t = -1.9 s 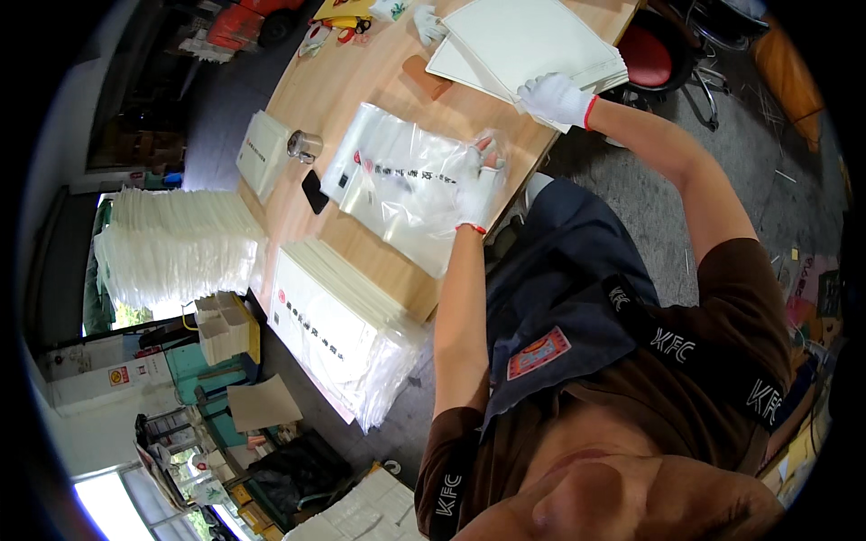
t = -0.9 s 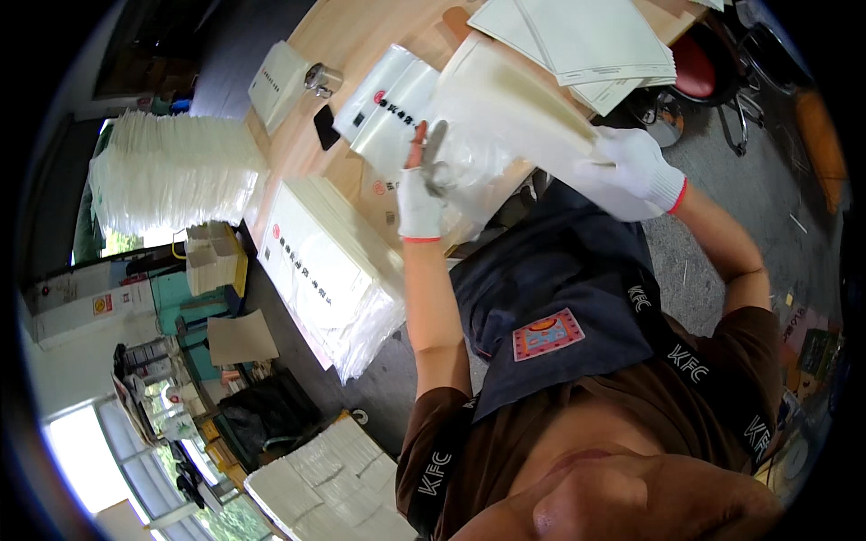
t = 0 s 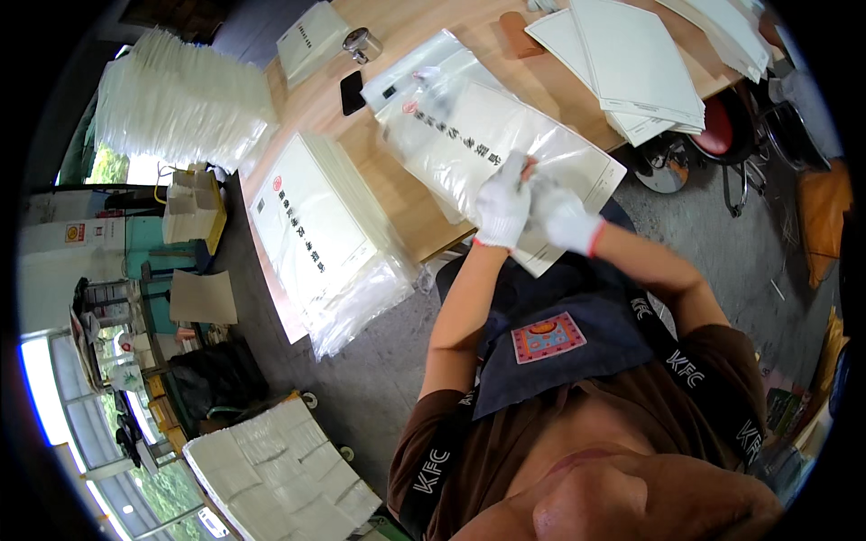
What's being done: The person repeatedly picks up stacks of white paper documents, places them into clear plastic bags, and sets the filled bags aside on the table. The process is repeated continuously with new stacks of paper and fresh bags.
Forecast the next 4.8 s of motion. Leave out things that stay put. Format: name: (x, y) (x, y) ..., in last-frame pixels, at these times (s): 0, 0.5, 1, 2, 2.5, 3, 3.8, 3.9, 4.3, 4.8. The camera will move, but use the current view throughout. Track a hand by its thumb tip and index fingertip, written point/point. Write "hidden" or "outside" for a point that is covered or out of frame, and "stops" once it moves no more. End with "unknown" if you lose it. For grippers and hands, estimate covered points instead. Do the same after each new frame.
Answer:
white paper document: (521, 169) (504, 216) (487, 189) (285, 228) (308, 225) stops
clear printed plastic bag: (474, 146) (488, 193) (490, 195) (293, 236) (315, 238) stops
white paper document: (633, 57) (633, 57) (633, 57) (633, 57) (633, 57) (633, 57) (633, 57) (633, 57) (642, 60) (593, 142)
clear printed plastic bag: (426, 70) (426, 70) (426, 70) (426, 70) (426, 70) (464, 121) (515, 140) (497, 129) (462, 126) (461, 138)
left hand: (528, 175)/(532, 166) (474, 282)/(469, 281) (492, 284)/(488, 285) (277, 327)/(285, 324) (471, 231)/(466, 225) (480, 149)/(478, 153) (592, 211)/(601, 198) (572, 195)/(575, 178) (526, 138)/(527, 131) (538, 155)/(541, 150)
right hand: (530, 218)/(527, 202) (576, 221)/(579, 215) (584, 233)/(590, 236) (364, 237)/(378, 247) (491, 265)/(493, 274) (519, 204)/(517, 217) (502, 162)/(501, 153) (513, 167)/(510, 160) (608, 104)/(614, 95) (636, 160)/(629, 145)

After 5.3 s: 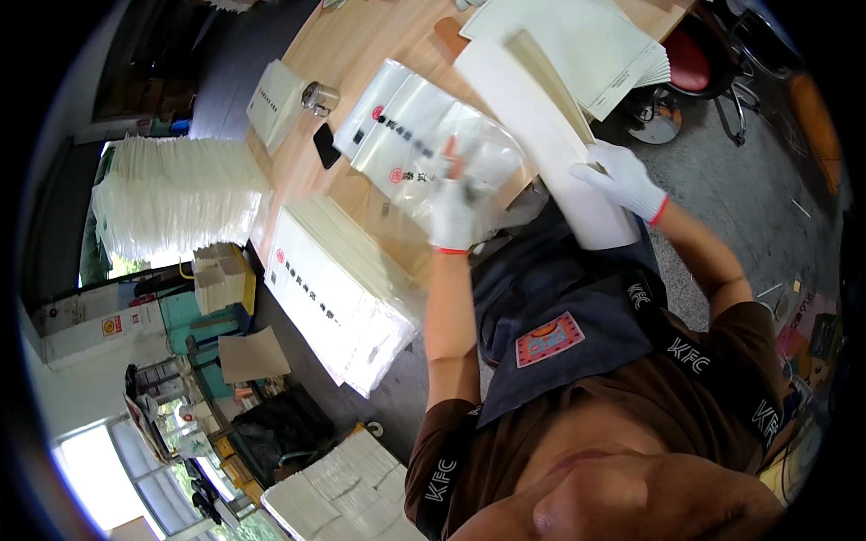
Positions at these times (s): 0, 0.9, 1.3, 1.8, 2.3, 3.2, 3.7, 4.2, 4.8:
white paper document: (548, 135) (466, 177) (479, 208) (491, 225) (464, 190) (314, 279) stops
clear printed plastic bag: (447, 183) (450, 167) (469, 199) (498, 229) (478, 203) (324, 288) stops
clear printed plastic bag: (406, 128) (406, 128) (406, 128) (406, 128) (406, 128) (406, 128) (399, 165) (425, 171) (462, 176)
left hand: (468, 168)/(457, 140) (543, 186)/(548, 168) (508, 273)/(509, 262) (528, 331)/(518, 334) (479, 272)/(466, 268) (391, 349)/(397, 336) (474, 172)/(468, 175) (397, 138)/(395, 130) (548, 197)/(551, 181)
right hand: (578, 171)/(592, 166) (494, 195)/(473, 163) (581, 203)/(585, 191) (599, 274)/(612, 267) (575, 190)/(578, 182) (462, 301)/(478, 294) (520, 246)/(529, 248) (493, 156)/(504, 154) (496, 187)/(488, 177)

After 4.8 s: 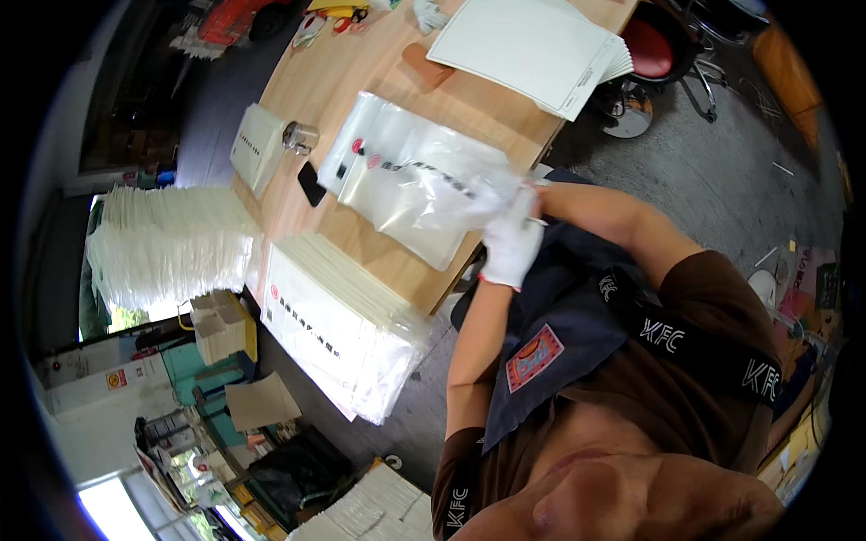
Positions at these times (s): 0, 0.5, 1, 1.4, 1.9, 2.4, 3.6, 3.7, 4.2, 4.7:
white paper document: (524, 51) (520, 46) (528, 156) (529, 148) (507, 203) (429, 227) (475, 240) (482, 247) (454, 225) (450, 225)
clear printed plastic bag: (440, 183) (424, 179) (414, 218) (426, 233) (376, 270) (356, 303) (440, 225) (459, 240) stops
left hand: (531, 204)/(532, 188) (498, 157)/(497, 151) (498, 186)/(495, 182) (479, 201)/(459, 175) (374, 263)/(363, 241) (422, 272)/(418, 237) (476, 305)/(471, 297) (487, 322)/(482, 318) (503, 325)/(498, 324) (465, 303)/(456, 299)
right hand: (479, 204)/(471, 196) (574, 109)/(562, 96) (568, 147)/(557, 141) (552, 171)/(554, 158) (544, 203)/(543, 192) (493, 224)/(495, 212) (546, 213)/(551, 204) (567, 231)/(573, 222) (577, 232)/(588, 230) (535, 223)/(529, 219)

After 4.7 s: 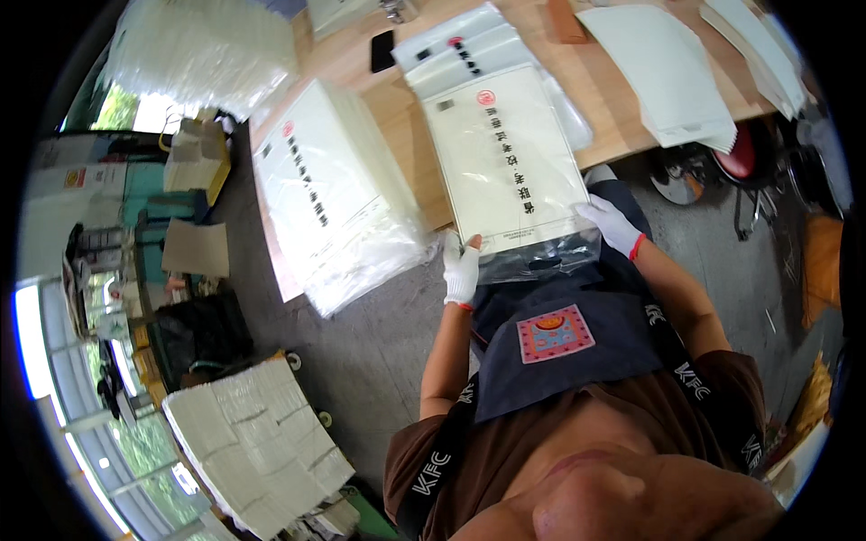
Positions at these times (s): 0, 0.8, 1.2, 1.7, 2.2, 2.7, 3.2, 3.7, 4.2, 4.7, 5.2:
white paper document: (506, 160) (320, 168) stops
clear printed plastic bag: (510, 173) (326, 181) stops
white paper document: (656, 72) (656, 72) (656, 72) (656, 72) (656, 72) (665, 71) (633, 136) (634, 136) (565, 185) (543, 121) (530, 180)
clear printed plastic bag: (467, 47) (467, 47) (497, 95) (509, 107) (580, 126) (534, 91) (545, 98) (534, 146) (489, 151) (534, 109) (521, 149)
left hand: (477, 236)/(469, 228) (390, 270)/(389, 262) (525, 137)/(517, 137) (484, 79)/(481, 71) (616, 197)/(627, 190) (581, 133)/(583, 123) (587, 140)/(586, 139) (594, 158)/(587, 123) (561, 208)/(562, 170) (613, 182)/(628, 170) (504, 253)/(502, 250)
right hand: (582, 208)/(575, 201) (479, 248)/(491, 251) (538, 228)/(543, 236) (539, 127)/(543, 130) (540, 151)/(535, 139) (671, 149)/(670, 135) (669, 169)/(670, 159) (645, 176)/(646, 172) (613, 202)/(618, 191) (555, 162)/(555, 146) (607, 215)/(614, 210)

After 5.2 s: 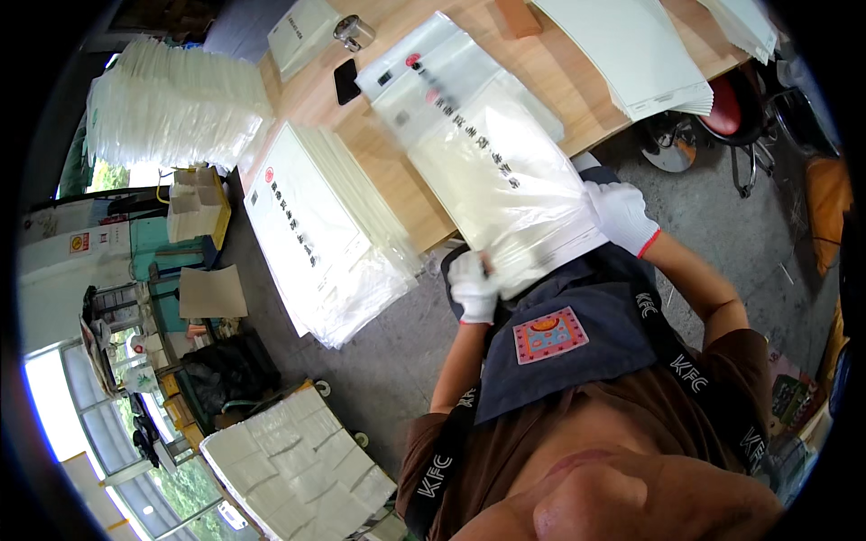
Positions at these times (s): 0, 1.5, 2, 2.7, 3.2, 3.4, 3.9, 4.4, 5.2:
white paper document: (503, 189) (293, 231) (303, 215) stops
clear printed plastic bag: (484, 162) (303, 247) (311, 228) stops
white paper document: (625, 50) (625, 50) (625, 50) (625, 50) (625, 50) (625, 50) (625, 50) (602, 106) (556, 117)
clear printed plastic bag: (440, 65) (440, 65) (440, 65) (466, 104) (485, 121) (488, 93) (490, 85) (479, 102) (501, 111)
left hand: (495, 264)/(491, 261) (310, 318)/(292, 308) (472, 219)/(467, 210) (477, 138)/(471, 142) (442, 97)/(438, 93) (529, 123)/(527, 114) (513, 136)/(515, 130) (568, 119)/(573, 119) (449, 90)/(465, 67)
right hand: (589, 206)/(595, 199) (346, 226)/(363, 222) (505, 258)/(501, 255) (488, 147)/(484, 152) (533, 137)/(540, 146) (511, 124)/(503, 125) (611, 131)/(605, 113) (600, 183)/(601, 155) (624, 168)/(627, 153)

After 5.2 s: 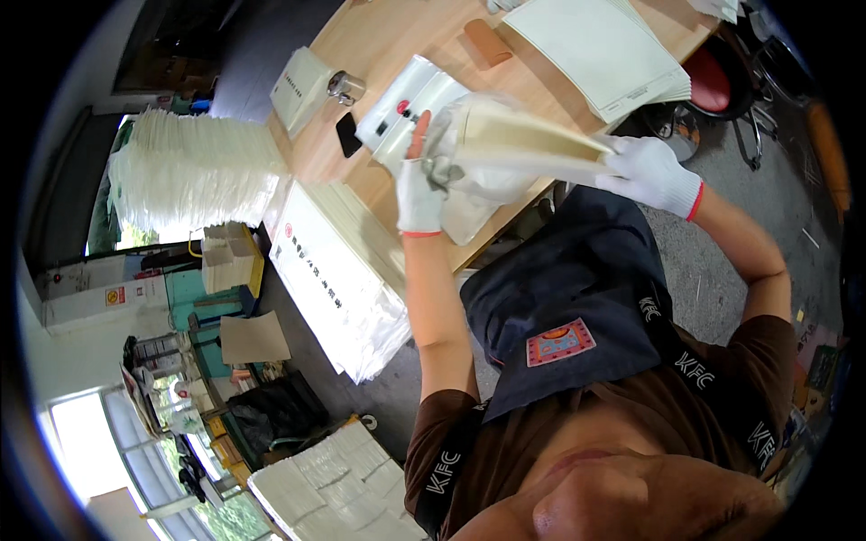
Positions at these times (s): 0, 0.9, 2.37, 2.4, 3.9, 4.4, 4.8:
white paper document: (534, 142) (485, 202) (462, 211) (447, 218) (320, 265) stops
clear printed plastic bag: (467, 156) (451, 186) (472, 224) (457, 230) (328, 276) stops
clear printed plastic bag: (413, 108) (413, 108) (413, 108) (413, 108) (447, 150) (451, 147) (449, 143)
left hand: (428, 140)/(440, 114) (530, 220)/(528, 214) (463, 275)/(439, 266) (451, 282)/(425, 272) (485, 173)/(483, 175) (461, 160)/(461, 165) (472, 144)/(468, 130)
right hand: (604, 179)/(608, 162) (548, 215)/(533, 187) (553, 219)/(545, 218) (541, 224)/(532, 225) (520, 214)/(526, 219) (472, 166)/(477, 167) (508, 159)/(508, 151)

